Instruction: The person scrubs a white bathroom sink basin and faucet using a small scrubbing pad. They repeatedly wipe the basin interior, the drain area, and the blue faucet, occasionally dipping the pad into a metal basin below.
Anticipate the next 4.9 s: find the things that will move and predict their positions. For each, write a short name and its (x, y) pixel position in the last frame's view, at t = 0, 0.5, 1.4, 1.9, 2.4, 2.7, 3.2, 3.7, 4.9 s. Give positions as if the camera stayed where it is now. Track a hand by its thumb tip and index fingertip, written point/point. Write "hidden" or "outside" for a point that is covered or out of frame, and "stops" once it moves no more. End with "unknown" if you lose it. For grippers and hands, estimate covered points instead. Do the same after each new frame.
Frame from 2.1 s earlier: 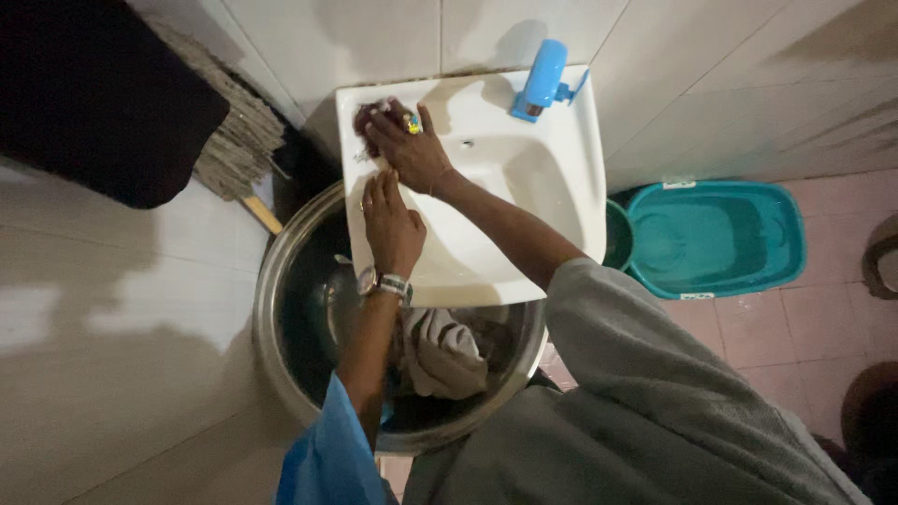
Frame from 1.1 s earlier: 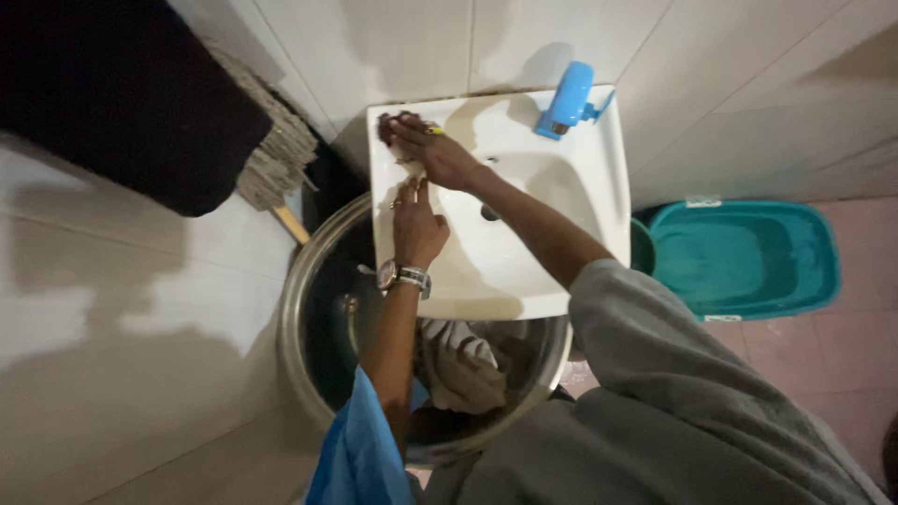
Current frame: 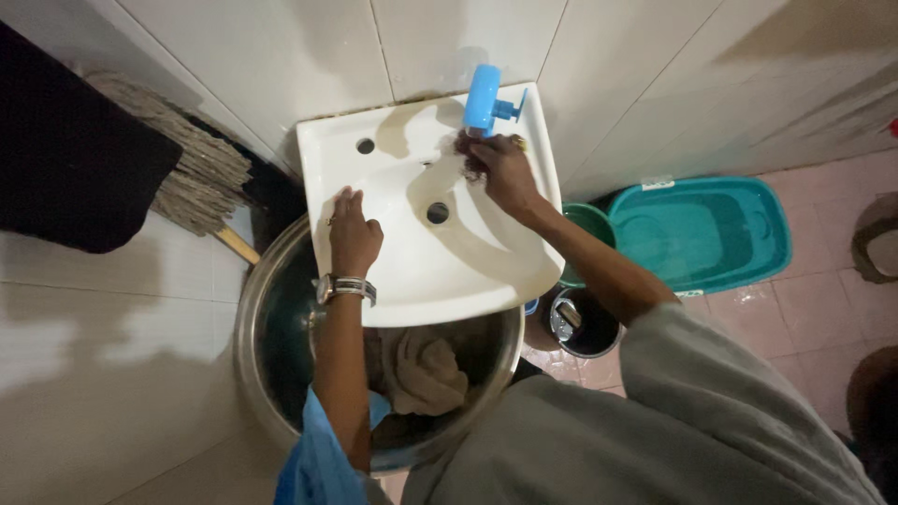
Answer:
dark maroon scrubbing pad: (473, 151) (504, 91) (519, 114) (520, 129) (526, 139) (530, 145) (539, 122) (539, 119) (431, 307)
left hand: (368, 221)/(357, 192) (500, 144)/(485, 129) (511, 131)/(487, 110) (506, 133)/(485, 119) (506, 131)/(476, 116) (508, 133)/(477, 114) (507, 134)/(476, 114) (507, 136)/(474, 112) (368, 256)/(359, 245)
right hand: (489, 167)/(472, 151) (513, 104)/(498, 76) (496, 99)/(495, 85) (511, 154)/(502, 147) (446, 153)/(431, 137) (512, 188)/(492, 163) (499, 152)/(497, 115) (506, 160)/(502, 135) (420, 332)/(415, 309)

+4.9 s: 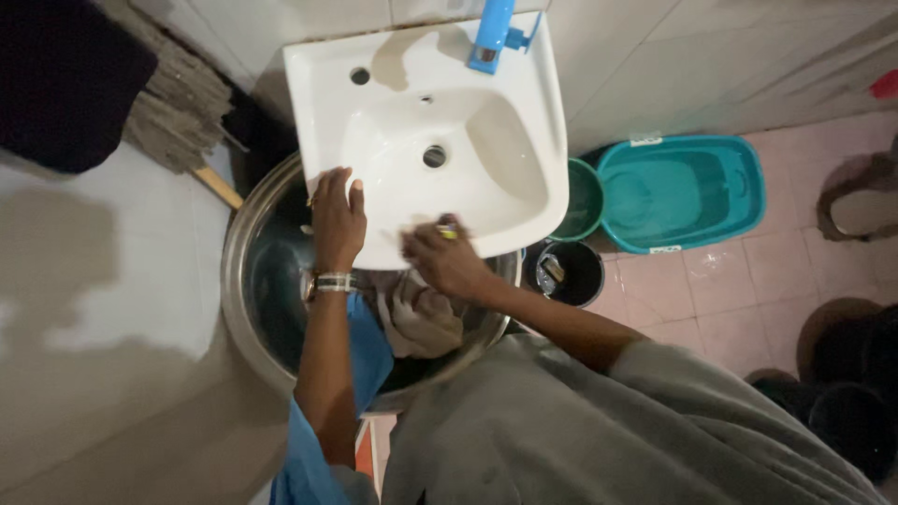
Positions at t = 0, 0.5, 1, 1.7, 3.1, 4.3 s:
dark maroon scrubbing pad: (425, 240) (523, 124) (420, 237) (338, 168) (362, 67) (438, 53)
left hand: (359, 182)/(349, 170) (361, 183)/(351, 172) (303, 185)/(308, 168) (311, 194)/(308, 178) (352, 194)/(329, 169) (353, 139)/(337, 113)
right hand: (414, 266)/(408, 242) (527, 148)/(519, 108) (421, 274)/(403, 235) (339, 199)/(311, 171) (355, 101)/(350, 58) (408, 101)/(438, 50)

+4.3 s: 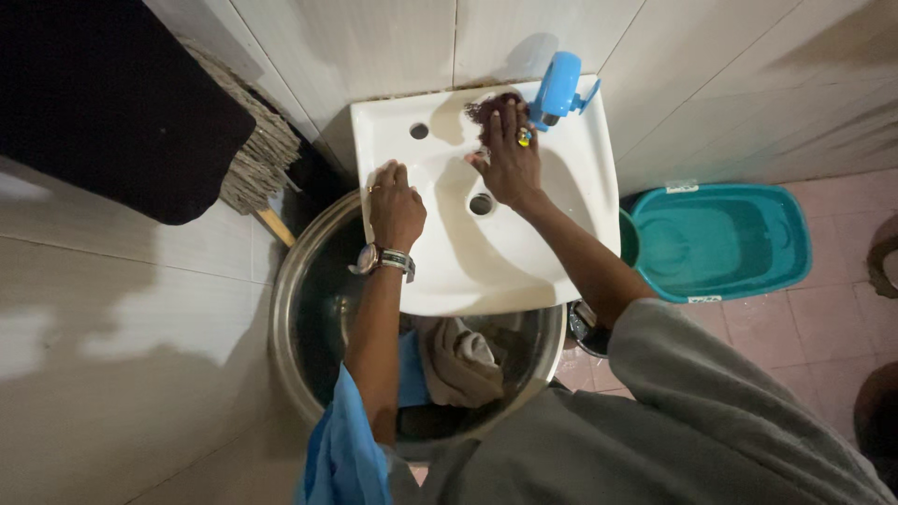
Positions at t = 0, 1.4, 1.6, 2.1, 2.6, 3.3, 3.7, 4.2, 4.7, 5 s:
dark maroon scrubbing pad: (498, 115) (420, 181) (429, 251) (440, 203) (501, 197) (588, 202) (592, 187) (548, 155) (438, 256) (429, 184)
right hand: (467, 158)/(498, 112) (410, 219)/(409, 190) (416, 279)/(410, 270) (431, 242)/(426, 227) (477, 240)/(482, 203) (573, 227)/(573, 205) (574, 218)/(578, 181) (545, 180)/(537, 164) (442, 273)/(432, 250) (417, 205)/(410, 180)

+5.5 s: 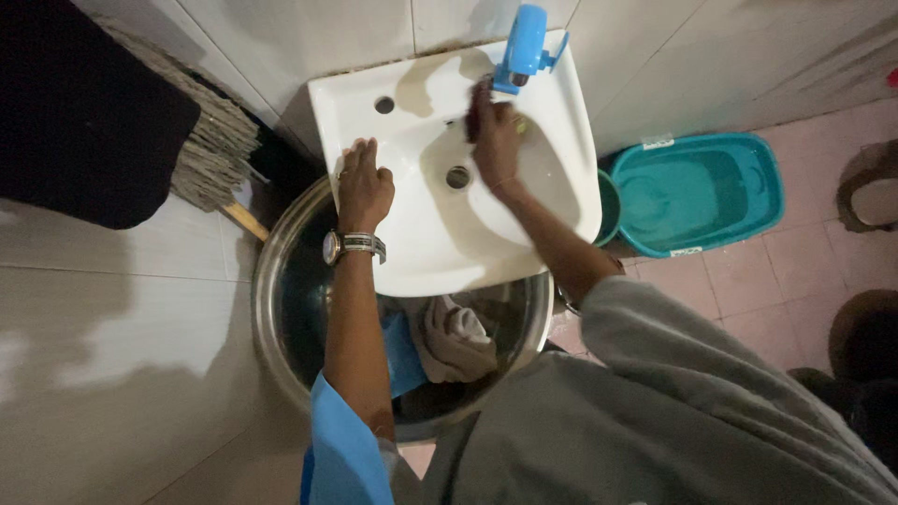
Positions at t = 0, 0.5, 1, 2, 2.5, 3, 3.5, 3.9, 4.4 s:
dark maroon scrubbing pad: (480, 112) (447, 170) (464, 223) (483, 194) (526, 191) (447, 258) (565, 129) (564, 125) (466, 249)
right hand: (490, 128)/(486, 86) (453, 205)/(436, 187) (466, 228)/(470, 222) (451, 231)/(456, 192) (505, 225)/(509, 201) (455, 286)/(434, 269) (540, 176)/(545, 136) (531, 174)/(544, 127) (447, 289)/(448, 263)

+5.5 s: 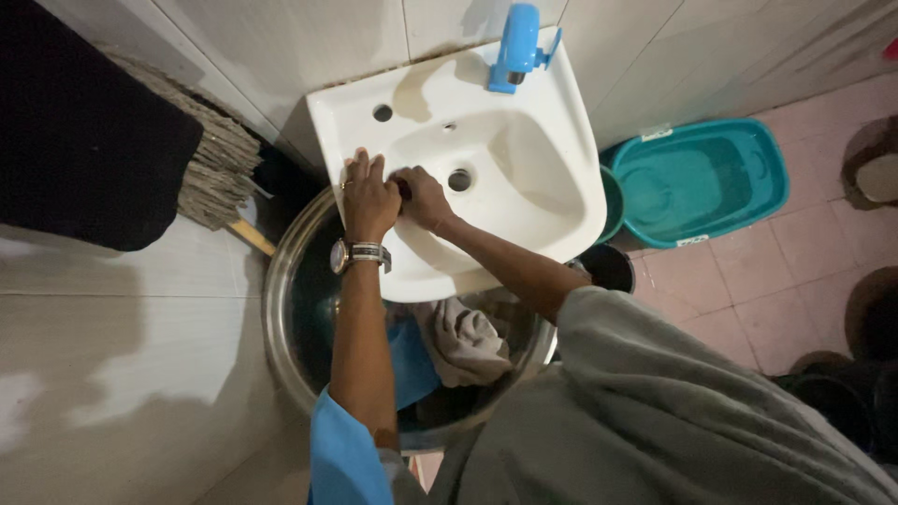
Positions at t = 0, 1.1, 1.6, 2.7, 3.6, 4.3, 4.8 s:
dark maroon scrubbing pad: (403, 187) (422, 188) (477, 232) (457, 175) (472, 140) (464, 236) (489, 158)
right hand: (394, 194)/(392, 179) (406, 227)/(398, 202) (482, 261)/(452, 248) (426, 224)/(438, 177) (470, 138)/(486, 129) (465, 258)/(463, 256) (492, 172)/(482, 159)

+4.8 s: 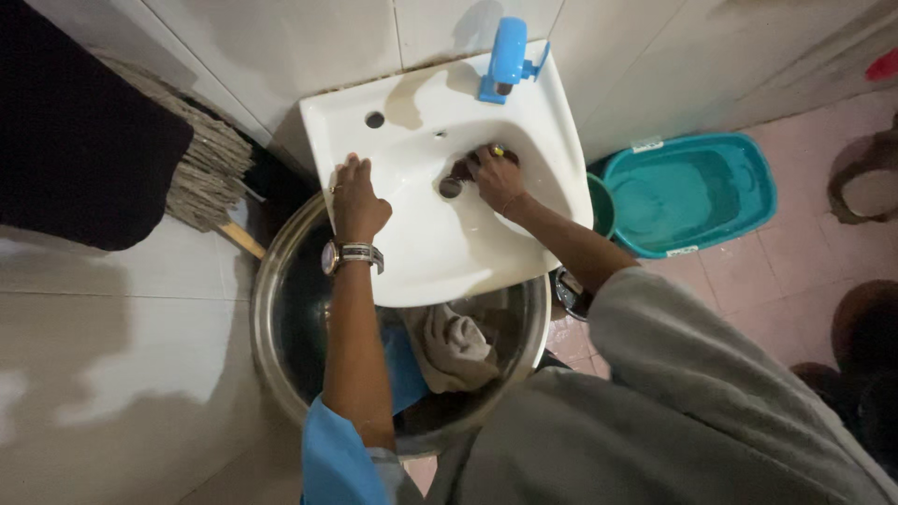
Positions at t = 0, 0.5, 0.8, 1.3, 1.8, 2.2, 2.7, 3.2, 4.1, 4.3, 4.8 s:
dark maroon scrubbing pad: (477, 164) (393, 273) (393, 170) (416, 114) (526, 125) (527, 82) (567, 197) (545, 52) (488, 268) (405, 275) (475, 252)
left hand: (374, 199)/(365, 161) (386, 156)/(367, 148) (377, 158)/(358, 153) (383, 191)/(361, 155) (413, 176)/(392, 135) (441, 170)/(433, 120) (443, 175)/(435, 124) (454, 180)/(432, 122) (382, 193)/(382, 157) stops
right hand: (480, 178)/(470, 165) (395, 286)/(378, 271) (388, 192)/(370, 174) (433, 130)/(414, 101) (527, 145)/(510, 128) (512, 110)/(511, 81) (570, 221)/(568, 179) (529, 90)/(536, 43) (480, 307)/(472, 263) (412, 312)/(395, 272) (459, 274)/(454, 256)

